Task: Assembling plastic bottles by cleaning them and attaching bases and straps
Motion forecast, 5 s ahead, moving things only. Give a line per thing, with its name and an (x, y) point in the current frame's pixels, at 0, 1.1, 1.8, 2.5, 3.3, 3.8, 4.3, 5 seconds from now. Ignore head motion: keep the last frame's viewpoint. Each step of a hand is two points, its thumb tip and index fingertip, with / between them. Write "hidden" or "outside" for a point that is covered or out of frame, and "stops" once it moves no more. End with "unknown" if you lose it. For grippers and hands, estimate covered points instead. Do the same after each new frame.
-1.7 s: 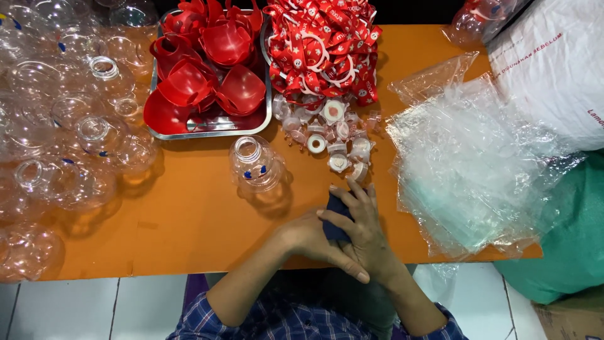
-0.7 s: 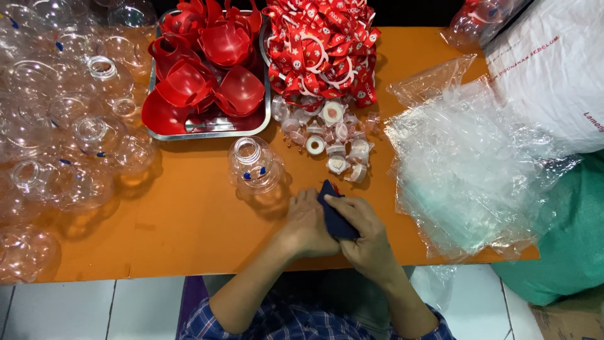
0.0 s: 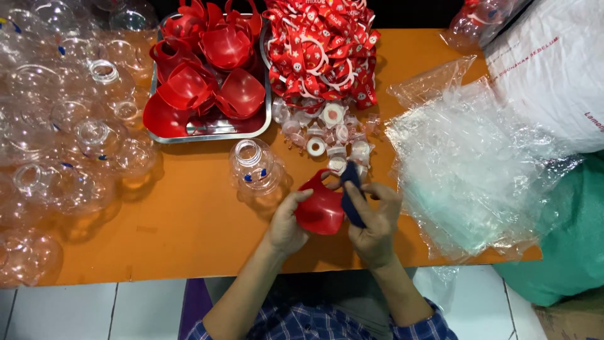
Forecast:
red plastic bottle base: (320, 208) (319, 191) (320, 190) (319, 189) (316, 200) (314, 194) stops
dark blue cloth: (352, 195) (318, 200) (312, 198) (307, 188) (332, 193) (314, 210) (307, 203) (320, 214)
left hand: (314, 185)/(324, 182) (299, 168)/(319, 172) (299, 170)/(315, 182) (295, 184)/(312, 180) (295, 185)/(312, 179) (295, 181)/(311, 180) (294, 184)/(320, 174) (294, 181)/(311, 181)
right hand: (350, 200)/(347, 182) (307, 226)/(303, 200) (314, 208)/(301, 194) (308, 197)/(305, 179) (348, 201)/(327, 173) (300, 237)/(304, 205) (300, 225)/(299, 195) (320, 238)/(304, 215)

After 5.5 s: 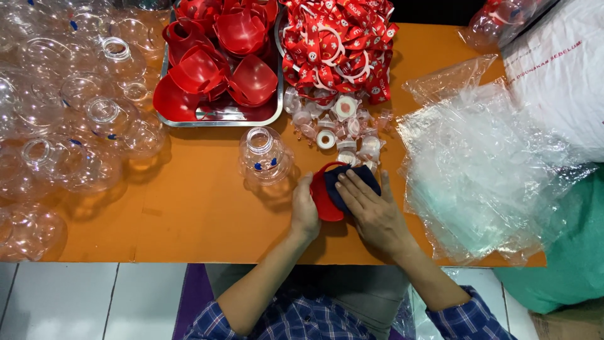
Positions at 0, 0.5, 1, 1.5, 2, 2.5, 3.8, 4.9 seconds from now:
red plastic bottle base: (326, 195) (329, 189) (325, 183) (325, 183) (326, 186) (322, 188) (322, 191) (316, 202)
dark blue cloth: (350, 186) (332, 205) (324, 180) (322, 179) (333, 194) (336, 197) (314, 204) (341, 198)
left hand: (310, 175)/(325, 175) (318, 170)/(332, 172) (300, 174)/(314, 175) (299, 171)/(312, 177) (302, 171)/(321, 173) (306, 163)/(324, 172) (311, 166)/(329, 176) (307, 171)/(325, 174)
right hand: (348, 206)/(335, 183) (333, 229)/(313, 207) (318, 207)/(309, 172) (315, 208)/(308, 170) (315, 221)/(314, 193) (326, 226)/(316, 197) (314, 225)/(299, 199) (345, 198)/(347, 187)

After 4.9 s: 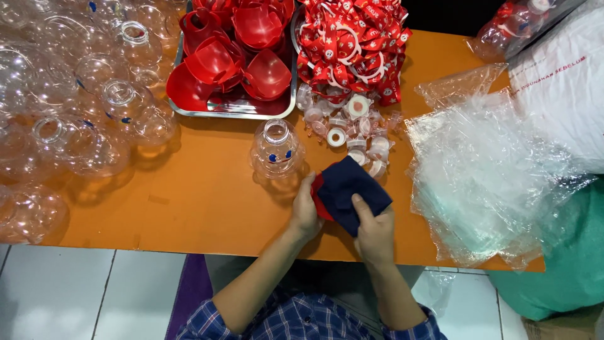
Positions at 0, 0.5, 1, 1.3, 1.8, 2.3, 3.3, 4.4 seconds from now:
red plastic bottle base: (323, 198) (330, 197) (332, 195) (336, 190) (333, 191) (331, 195) (326, 197) (336, 198)
dark blue cloth: (350, 194) (339, 196) (336, 193) (327, 195) (319, 204) (328, 183) (332, 176) (349, 184)
left hand: (315, 167)/(332, 170) (317, 167)/(334, 172) (319, 168)/(336, 172) (326, 165)/(342, 173) (317, 170)/(338, 173) (317, 168)/(335, 173) (316, 174)/(333, 174) (311, 181)/(331, 182)
right hand: (354, 194)/(356, 184) (349, 200)/(345, 193) (337, 213)/(335, 196) (322, 223)/(321, 199) (334, 223)/(321, 213) (325, 189)/(323, 179) (327, 178)/(327, 172) (346, 193)/(343, 189)

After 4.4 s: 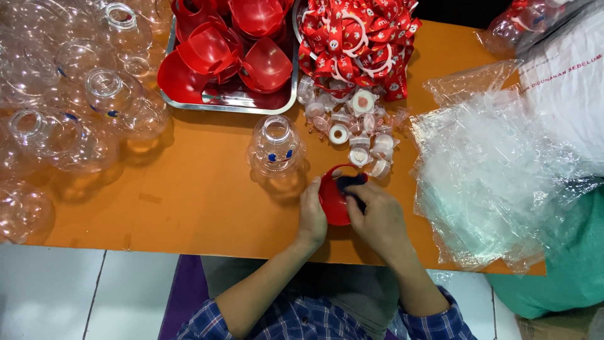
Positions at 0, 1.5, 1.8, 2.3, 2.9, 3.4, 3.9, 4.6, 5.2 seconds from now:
red plastic bottle base: (337, 200) (333, 189) (333, 195) (332, 201) (341, 200) (342, 196) (325, 176) (324, 166) (330, 165)
dark blue cloth: (351, 186) (321, 197) (328, 188) (332, 182) (335, 201) (337, 202) (320, 173) (356, 149) (325, 163)
clear and white bottle cap: (380, 168) (380, 168) (380, 168) (380, 168) (380, 168) (380, 168) (380, 168) (399, 172) (395, 184)
left hand: (312, 182)/(332, 183) (311, 170)/(337, 170) (317, 165)/(336, 166) (315, 169)/(333, 172) (327, 174)/(345, 180) (329, 171)/(342, 178) (317, 147)/(332, 155) (318, 140)/(335, 149) (312, 137)/(325, 147)
right hand: (349, 195)/(345, 190) (316, 203)/(310, 197) (323, 198)/(314, 193) (337, 193)/(326, 183) (348, 216)/(335, 211) (349, 223)/(336, 213) (331, 197)/(317, 179) (360, 170)/(354, 152) (333, 184)/(321, 173)

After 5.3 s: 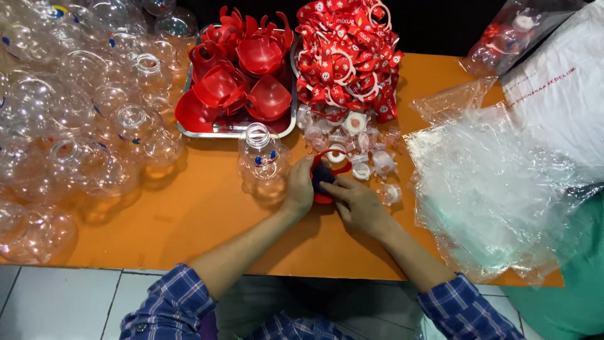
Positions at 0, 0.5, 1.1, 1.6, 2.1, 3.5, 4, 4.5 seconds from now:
dark blue cloth: (322, 177) (331, 176) (318, 181) (327, 163) (323, 174) (332, 164) (339, 157) (331, 168)
left hand: (309, 156)/(322, 165) (311, 154)/(323, 165) (307, 154)/(319, 161) (310, 160)/(323, 165) (311, 157)/(327, 164) (318, 160)/(327, 162) stops
right hand: (335, 194)/(324, 185) (340, 194)/(328, 187) (321, 188)/(309, 180) (330, 164)/(330, 156) (323, 186)/(320, 179) (332, 175)/(331, 168) (334, 168)/(333, 162) (332, 179)/(331, 169)

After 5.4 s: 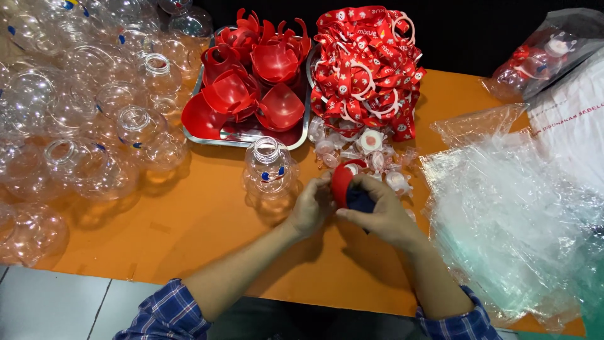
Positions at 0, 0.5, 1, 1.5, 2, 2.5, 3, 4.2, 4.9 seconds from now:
red plastic bottle base: (344, 182) (347, 173) (343, 180) (358, 198) (354, 185) (343, 186) (331, 181) (328, 199) (328, 195)
dark blue cloth: (361, 201) (381, 176) (352, 172) (384, 189) (385, 184) (362, 181) (342, 188) (340, 190) (325, 178)
left hand: (329, 178)/(344, 178) (337, 178)/(339, 167) (340, 193)/(347, 184) (356, 206)/(358, 197) (355, 187)/(359, 175) (354, 179)/(357, 183) (330, 180)/(343, 186) (324, 167)/(346, 160) (309, 159)/(351, 171)
right hand: (338, 218)/(343, 194) (361, 177)/(371, 162) (347, 193)/(344, 163) (374, 180)/(365, 175) (382, 170)/(372, 173) (360, 186)/(360, 161) (338, 197)/(338, 169) (336, 201)/(337, 172) (313, 220)/(313, 186)

